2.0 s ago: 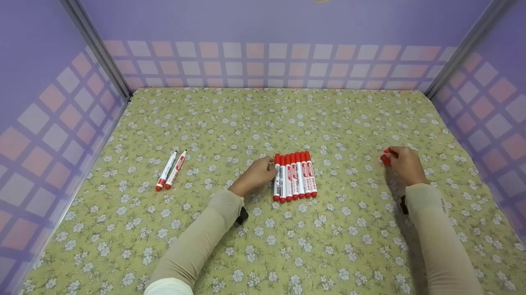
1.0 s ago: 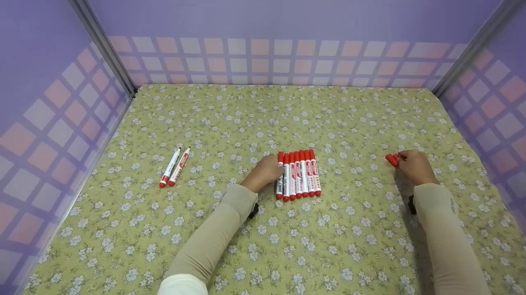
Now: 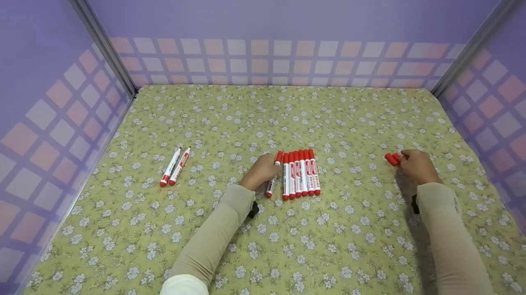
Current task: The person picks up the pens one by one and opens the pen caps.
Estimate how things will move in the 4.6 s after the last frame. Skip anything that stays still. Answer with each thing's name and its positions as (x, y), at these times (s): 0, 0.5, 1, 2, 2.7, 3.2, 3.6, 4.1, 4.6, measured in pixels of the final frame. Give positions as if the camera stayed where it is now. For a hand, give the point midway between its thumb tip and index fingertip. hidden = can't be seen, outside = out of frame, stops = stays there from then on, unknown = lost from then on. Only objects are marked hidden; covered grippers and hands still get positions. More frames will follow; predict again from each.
white marker with red end: (274, 175) (272, 169) (269, 158) (277, 161) (281, 164) (281, 166) stops
red marker cap: (279, 156) (278, 149) (286, 147) (301, 157) (301, 162) (300, 164) stops
left hand: (276, 166) (275, 159) (277, 151) (292, 155) (297, 159) (294, 161) stops
right hand: (396, 151) (393, 146) (373, 143) (313, 153) (297, 162) stops

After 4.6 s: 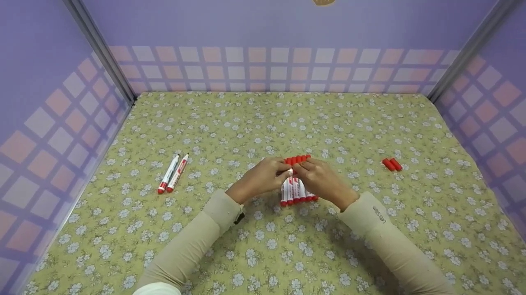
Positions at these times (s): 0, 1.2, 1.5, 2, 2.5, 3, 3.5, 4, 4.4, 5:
white marker with red end: (275, 173) (219, 156) (203, 153) (177, 153) (164, 159) (163, 166) (161, 173) stops
red marker cap: (295, 172) (302, 173) (304, 173) (302, 174) (303, 175) (304, 175) (305, 174) (307, 174) (309, 169) (324, 158)
left hand: (291, 170) (231, 149) (213, 145) (184, 145) (170, 149) (166, 154) (166, 157) (166, 158) (166, 154) (193, 149)
right hand: (292, 168) (299, 169) (300, 169) (299, 171) (300, 172) (301, 172) (302, 173) (302, 171) (304, 166) (319, 156)

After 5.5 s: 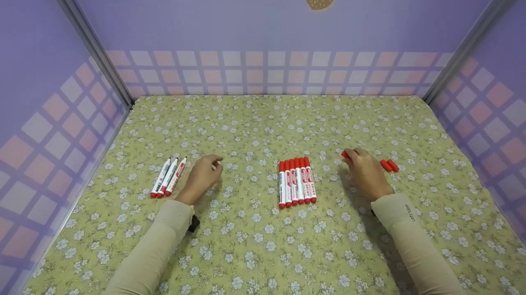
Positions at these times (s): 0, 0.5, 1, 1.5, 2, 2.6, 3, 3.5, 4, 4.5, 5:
red marker cap: (345, 154) (368, 151) (385, 154) (395, 157) (399, 162) (398, 163) (399, 163) (397, 162) (399, 164) stops
white marker with red end: (282, 184) (282, 184) (282, 184) (282, 184) (282, 184) (282, 184) (281, 185) (276, 185) (273, 179) (271, 169) (273, 165)
red marker cap: (282, 166) (282, 166) (282, 166) (282, 166) (282, 166) (281, 166) (281, 166) (280, 166) (281, 162) (288, 160) (292, 161)
left hand: (221, 159) (249, 167) (266, 172) (275, 172) (279, 172) (282, 174) (280, 176) (279, 177) (276, 167) (279, 161) (284, 161)
right hand: (340, 154) (363, 150) (383, 153) (392, 155) (394, 160) (395, 162) (394, 162) (395, 156) (382, 148) (345, 146) (309, 154)

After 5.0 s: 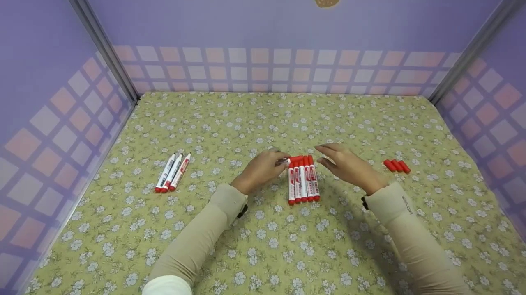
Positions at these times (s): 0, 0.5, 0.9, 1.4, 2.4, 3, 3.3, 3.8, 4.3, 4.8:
white marker with red end: (278, 162) (279, 163) (278, 162) (278, 162) (274, 164) (261, 162) (251, 161) (226, 159) (200, 155) (178, 155)
red marker cap: (297, 159) (299, 163) (298, 164) (297, 164) (298, 163) (300, 163) (300, 164) (302, 166) stops
left hand: (288, 158) (292, 160) (291, 160) (291, 159) (287, 161) (271, 160) (262, 157) (238, 152) (209, 148) (184, 147)
right hand: (313, 152) (295, 160) (291, 162) (293, 161) (294, 161) (298, 161) (298, 162) (298, 165) stops

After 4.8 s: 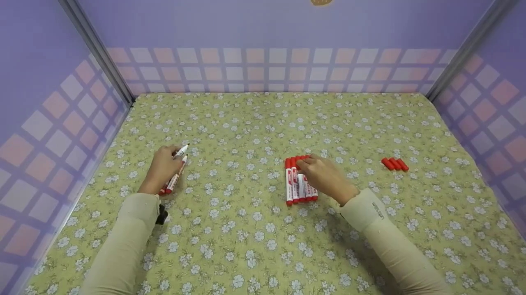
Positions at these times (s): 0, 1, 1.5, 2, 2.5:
white marker with red end: (174, 157) (158, 170) (158, 175) (159, 175) hidden
red marker cap: (300, 169) (301, 171) (302, 171) (303, 171) (312, 168)
left hand: (180, 149) (160, 162) (159, 161) (161, 157) (172, 154)

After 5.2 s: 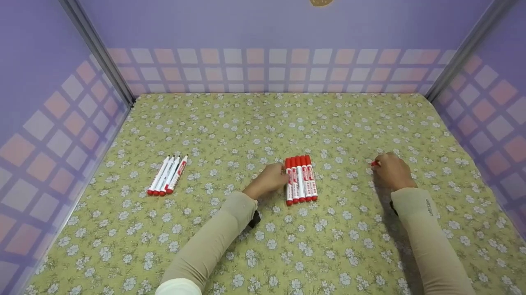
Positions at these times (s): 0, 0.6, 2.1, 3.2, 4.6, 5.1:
white marker with red cap: (288, 181) (288, 181) (286, 181) (279, 168) stops
right hand: (369, 164) (370, 163) (368, 161) (335, 152) (297, 167) (294, 168)

